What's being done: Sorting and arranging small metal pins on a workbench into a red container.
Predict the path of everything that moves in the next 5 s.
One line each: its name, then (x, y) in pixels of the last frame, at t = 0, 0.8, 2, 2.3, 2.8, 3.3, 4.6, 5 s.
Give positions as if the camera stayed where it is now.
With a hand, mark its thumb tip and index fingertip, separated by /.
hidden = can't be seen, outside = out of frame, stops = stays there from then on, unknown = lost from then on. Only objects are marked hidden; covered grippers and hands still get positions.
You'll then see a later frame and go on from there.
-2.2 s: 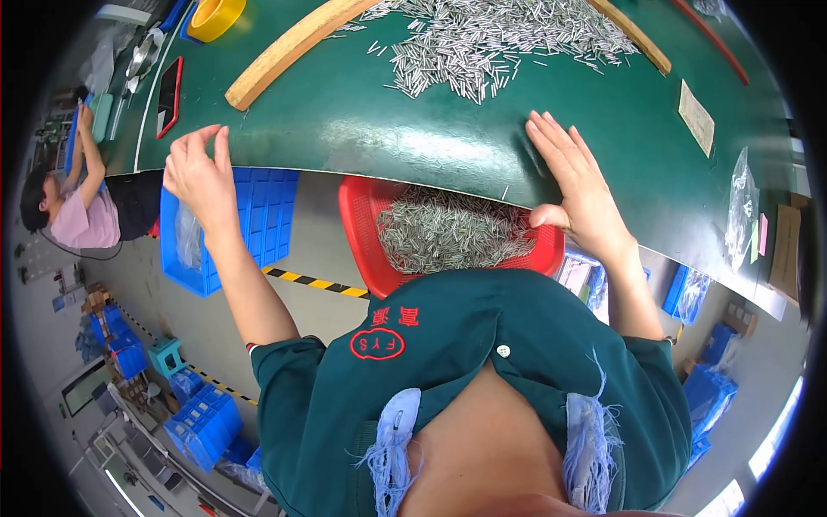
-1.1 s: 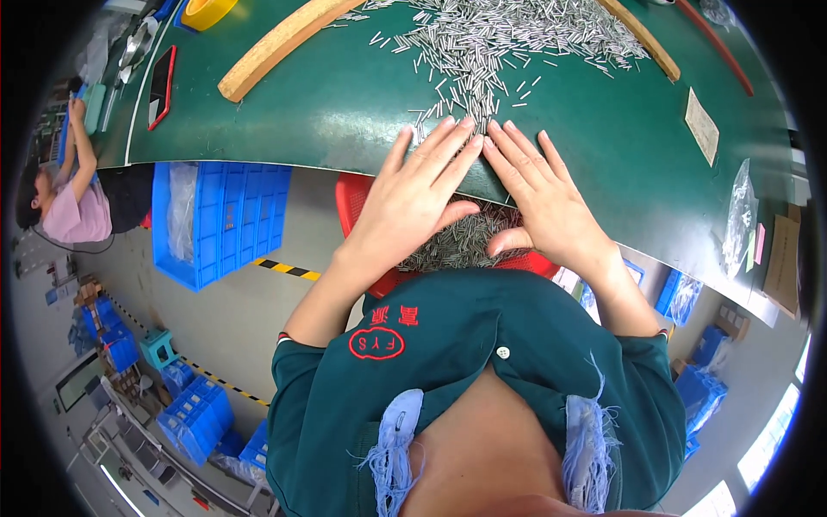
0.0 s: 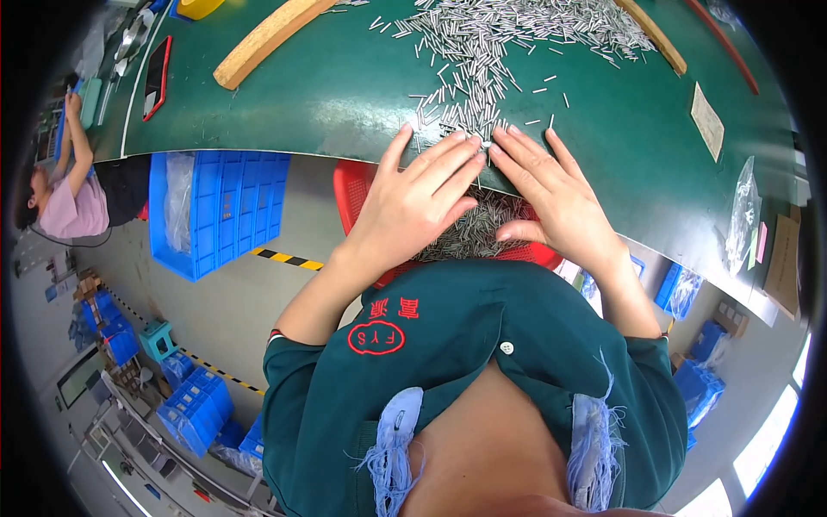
bunch of small metal pins: (470, 127) (472, 143) (473, 145) (487, 151) (488, 142) (478, 146) (467, 130) (472, 133)
left hand: (463, 203)/(481, 161) (451, 215)/(465, 178) (458, 192)/(461, 135) (488, 188)/(494, 127) (475, 186)/(475, 114) (463, 195)/(468, 118) (439, 228)/(438, 140) unknown
right hand: (499, 241)/(494, 148) (499, 247)/(490, 163) (485, 229)/(482, 133) (495, 219)/(502, 112) (510, 215)/(524, 105) (492, 220)/(498, 111) (507, 254)/(504, 151) (504, 261)/(489, 157)

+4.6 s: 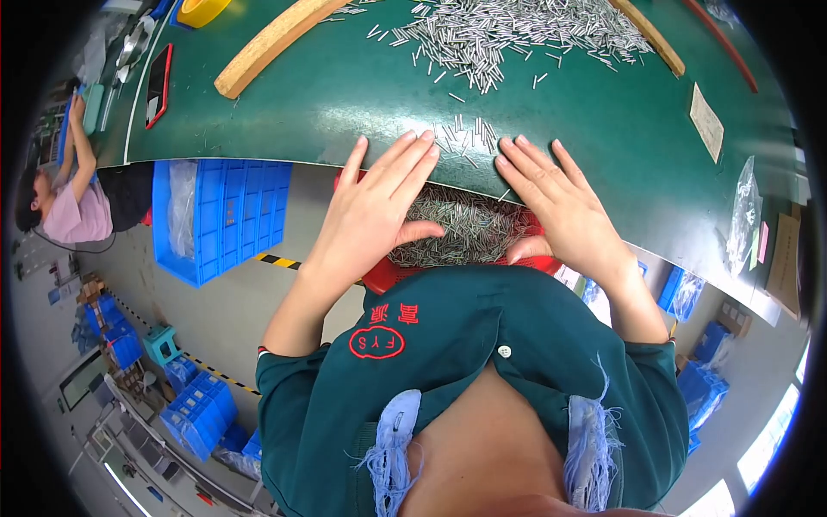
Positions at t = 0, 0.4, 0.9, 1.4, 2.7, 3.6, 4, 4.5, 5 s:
bunch of small metal pins: (465, 137) (470, 140) (475, 168) hidden hidden hidden hidden hidden hidden
bunch of small metal pins: hidden hidden hidden (475, 72) (470, 140) (473, 157) (473, 175) hidden hidden
right hand: (507, 260)/(502, 157) (503, 267)/(487, 164) (488, 248)/(477, 141) (497, 178)/(503, 95) (506, 261)/(491, 162) (492, 239)/(482, 128) (468, 228)/(462, 114) (502, 237)/(482, 171) (524, 178)/(520, 127)

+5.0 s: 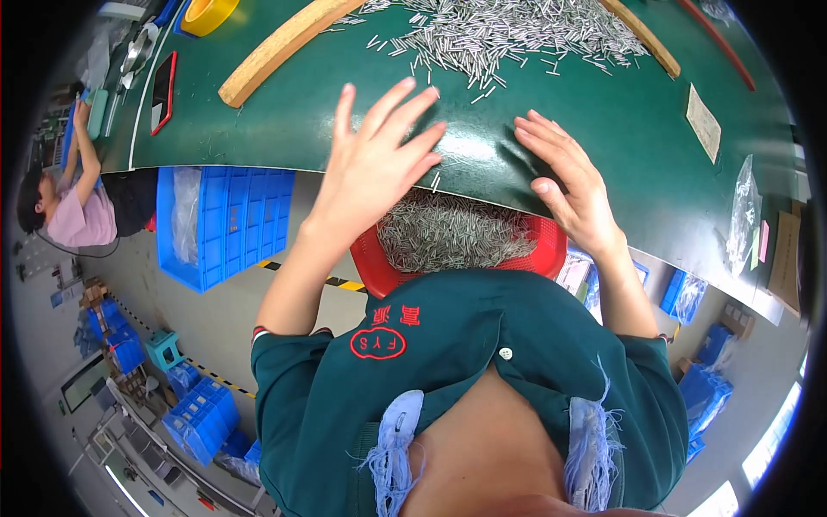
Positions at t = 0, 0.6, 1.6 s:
bunch of small metal pins: hidden (472, 68) (462, 109)
left hand: (428, 157)/(437, 128) (224, 112)/(216, 100) (470, 221)/(455, 124)
right hand: (521, 184)/(517, 133) (515, 171)/(510, 112) (483, 241)/(479, 130)

